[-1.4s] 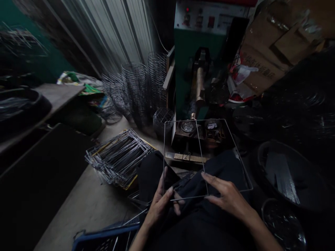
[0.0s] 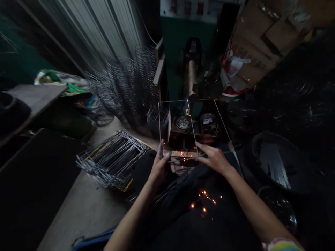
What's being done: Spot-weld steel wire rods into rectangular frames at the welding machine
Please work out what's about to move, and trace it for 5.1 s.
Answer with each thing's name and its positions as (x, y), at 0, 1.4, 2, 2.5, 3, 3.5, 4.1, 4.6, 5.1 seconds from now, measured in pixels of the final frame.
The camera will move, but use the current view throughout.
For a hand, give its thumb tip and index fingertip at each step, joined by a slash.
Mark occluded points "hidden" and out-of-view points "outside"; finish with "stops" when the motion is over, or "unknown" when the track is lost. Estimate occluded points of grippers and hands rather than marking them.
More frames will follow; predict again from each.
rectangular wire frame: (196, 130) (186, 100) (197, 166) (193, 154) (190, 143) (190, 139) (194, 133) (186, 128) (187, 121)
straight steel rod: (193, 128) (185, 98) (195, 164) (197, 159) (200, 154) hidden hidden hidden hidden
left hand: (170, 155)/(162, 142) (167, 113)/(160, 108) unknown
right hand: (198, 159)/(195, 143) (211, 107)/(213, 105) (243, 175)/(238, 176) (272, 193)/(275, 197) (287, 196)/(288, 204) (252, 169)/(252, 173) (199, 131)/(198, 136) (192, 125)/(193, 130) (190, 121)/(192, 126)

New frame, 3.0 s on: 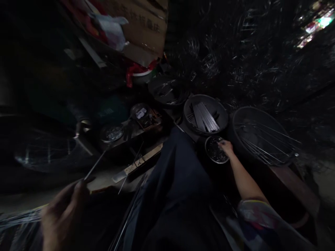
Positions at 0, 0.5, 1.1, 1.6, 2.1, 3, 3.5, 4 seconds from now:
rectangular wire frame: (105, 171) (107, 161) (100, 155) (77, 161) (68, 150) (59, 153) (67, 146) (71, 145)
left hand: (94, 181)/(94, 177) (98, 170)/(102, 173) (89, 182)/(97, 177) (68, 193)/(78, 186) (62, 190)/(71, 183) (54, 185)/(65, 178) (49, 177)/(66, 173) (45, 169)/(61, 167)
right hand: (219, 141)/(221, 145) (189, 142)/(193, 142) (107, 148)/(116, 150) (83, 151)/(98, 152) (74, 148)/(90, 148) (67, 143)/(83, 145) (72, 138)/(89, 140) (76, 135)/(93, 139)

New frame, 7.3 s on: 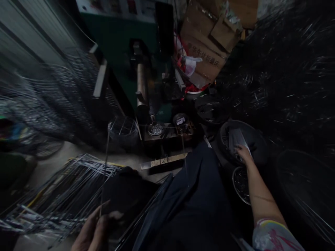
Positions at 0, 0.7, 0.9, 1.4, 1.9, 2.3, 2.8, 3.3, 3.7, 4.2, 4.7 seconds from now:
rectangular wire frame: (149, 164) (136, 180) (138, 177) (161, 173) (162, 172) (167, 167) (164, 165) (167, 164) (165, 161) (151, 128) (141, 108)
straight steel rod: hidden (187, 160) (191, 161) (164, 171) (168, 165) (162, 166) (160, 166) (163, 165) (163, 163) (149, 128) (140, 107)
right hand: (235, 148)/(235, 145) (198, 187)/(191, 163) (203, 197)/(193, 170) (177, 209)/(166, 186) (175, 197)/(167, 176) (172, 201)/(162, 180) (176, 204)/(162, 184) (180, 203)/(166, 184) (178, 200)/(165, 181) (162, 155)/(157, 140) (155, 125)/(153, 115)

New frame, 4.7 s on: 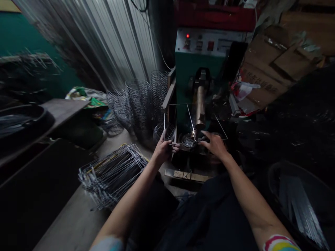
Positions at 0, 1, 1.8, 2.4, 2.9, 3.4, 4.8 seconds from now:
rectangular wire frame: (193, 123) (196, 162) (194, 204) hidden hidden (200, 165) (192, 147)
straight steel rod: (192, 122) (190, 157) (197, 205) hidden hidden hidden hidden
left hand: (172, 141)/(165, 132) (166, 198)/(158, 180) (153, 165)/(165, 157) unknown
right hand: (200, 141)/(200, 131) (236, 187)/(232, 171) (254, 244)/(242, 227) (306, 233)/(298, 223) outside/(294, 248) unknown

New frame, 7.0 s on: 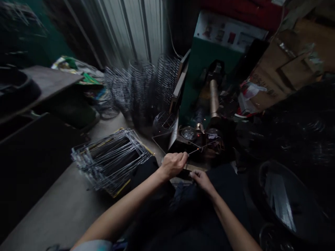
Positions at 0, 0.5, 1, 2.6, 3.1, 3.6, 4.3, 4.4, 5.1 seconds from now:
rectangular wire frame: (175, 148) (74, 156) (109, 159) stops
rectangular wire frame: hidden hidden hidden hidden (209, 207) (186, 184) (198, 180) stops
straight steel rod: hidden hidden hidden hidden (292, 198) (265, 181) (212, 182) (211, 181) (204, 185)
left hand: (185, 157)/(185, 157) (69, 161)/(81, 164) (124, 203)/(124, 202) unknown
right hand: (190, 172)/(192, 177) (179, 193)/(181, 197) (194, 187)/(194, 189) (272, 194)/(271, 191) (273, 202)/(274, 190) (277, 225)/(268, 189) (218, 232)/(211, 194) (217, 230)/(210, 193) (208, 229)/(205, 192)

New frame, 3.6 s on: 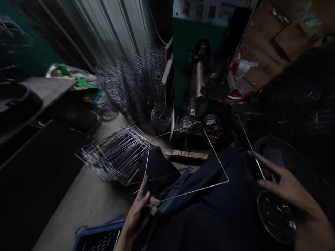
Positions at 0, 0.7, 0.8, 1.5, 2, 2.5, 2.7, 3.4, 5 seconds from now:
rectangular wire frame: (183, 162) (193, 157) (193, 157) (195, 158) (200, 159) (202, 159) (202, 158) (206, 152) (192, 102)
straight steel rod: (251, 147) (203, 155) (202, 155) (196, 158) (192, 165) (200, 158) (200, 158) (203, 153) (191, 96)
left hand: (154, 192)/(147, 179) (164, 184)/(155, 171) (164, 184)/(155, 171) (166, 185)/(158, 172) (170, 187)/(161, 171) (170, 187)/(161, 171) (171, 187)/(162, 171) (175, 184)/(164, 167) (175, 119)/(170, 112)
right hand: (260, 180)/(255, 154) (210, 192)/(203, 164) (209, 191)/(202, 163) (201, 190)/(197, 163) (204, 201)/(197, 171) (204, 195)/(200, 168) (205, 195)/(200, 168) (210, 189)/(203, 166) (194, 110)/(196, 113)

